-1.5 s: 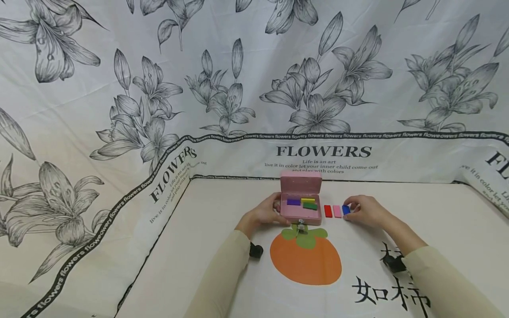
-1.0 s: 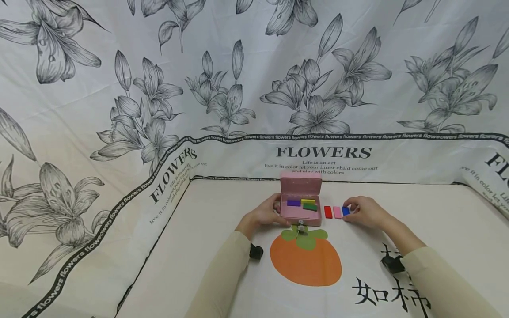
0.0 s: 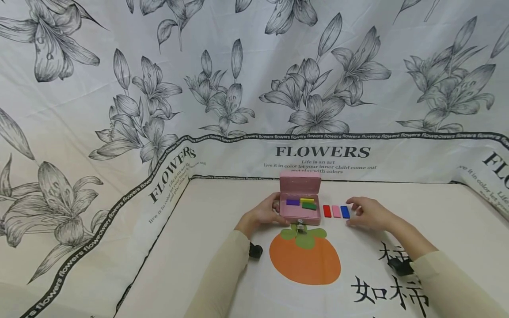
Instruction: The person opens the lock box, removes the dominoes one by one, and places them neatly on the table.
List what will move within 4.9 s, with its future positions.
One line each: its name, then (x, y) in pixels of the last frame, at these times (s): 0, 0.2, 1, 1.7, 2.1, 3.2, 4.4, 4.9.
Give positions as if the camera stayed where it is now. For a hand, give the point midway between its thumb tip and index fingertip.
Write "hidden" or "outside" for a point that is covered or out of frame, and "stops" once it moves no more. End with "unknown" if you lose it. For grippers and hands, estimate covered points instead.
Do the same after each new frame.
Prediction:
right hand: (352, 213) (354, 213) (342, 209) (320, 206) (314, 204) (312, 207) (313, 207) (309, 210)

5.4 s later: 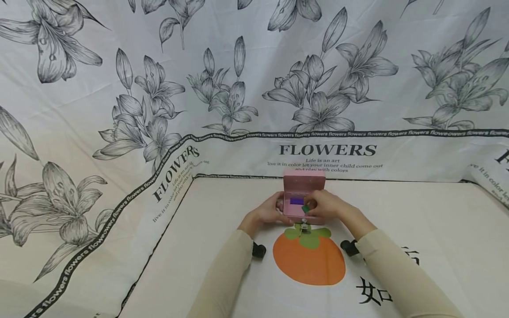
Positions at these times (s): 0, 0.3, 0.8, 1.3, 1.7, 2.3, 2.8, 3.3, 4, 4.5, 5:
green domino: (306, 208) (306, 209) (306, 209) (307, 209) (305, 207) (308, 201) (312, 197) (321, 200) (337, 206) (351, 207) (360, 208)
right hand: (312, 211) (313, 211) (313, 211) (314, 212) (311, 208) (315, 202) (319, 199) (327, 201) (342, 209) (354, 210) (364, 212)

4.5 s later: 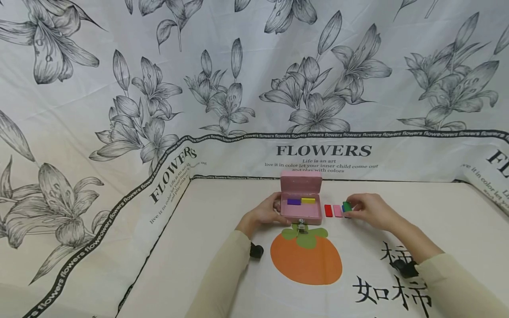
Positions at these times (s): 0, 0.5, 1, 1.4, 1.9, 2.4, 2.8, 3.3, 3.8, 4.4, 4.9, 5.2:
right hand: (351, 210) (360, 212) (360, 212) (360, 211) (360, 210) (364, 211) (365, 209) (353, 206) (334, 202) (314, 201) (309, 206) (307, 207)

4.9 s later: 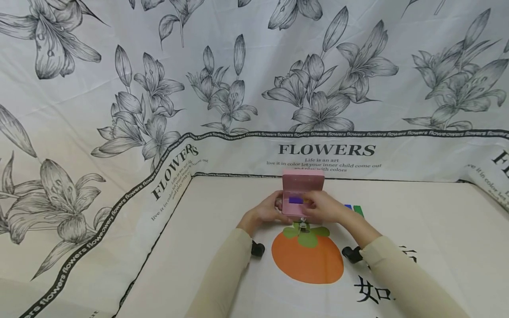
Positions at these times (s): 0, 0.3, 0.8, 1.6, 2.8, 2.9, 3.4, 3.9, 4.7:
right hand: (310, 208) (308, 208) (302, 205) (304, 206) (299, 208) (299, 208) (299, 208) (300, 205) (310, 202)

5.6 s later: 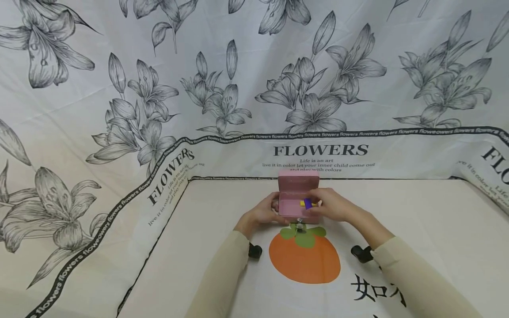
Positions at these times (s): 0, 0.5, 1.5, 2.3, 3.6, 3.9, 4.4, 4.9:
purple domino: (308, 203) (320, 204) (351, 208) (364, 207) stops
right hand: (312, 205) (324, 206) (355, 210) (367, 210) (367, 210) (369, 210) (370, 208) (351, 204)

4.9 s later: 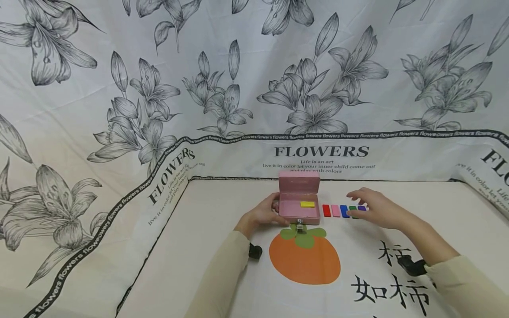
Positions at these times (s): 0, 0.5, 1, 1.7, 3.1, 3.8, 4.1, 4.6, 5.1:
right hand: (352, 205) (335, 204) (322, 204) (312, 204) (310, 208) (311, 211) (306, 210) stops

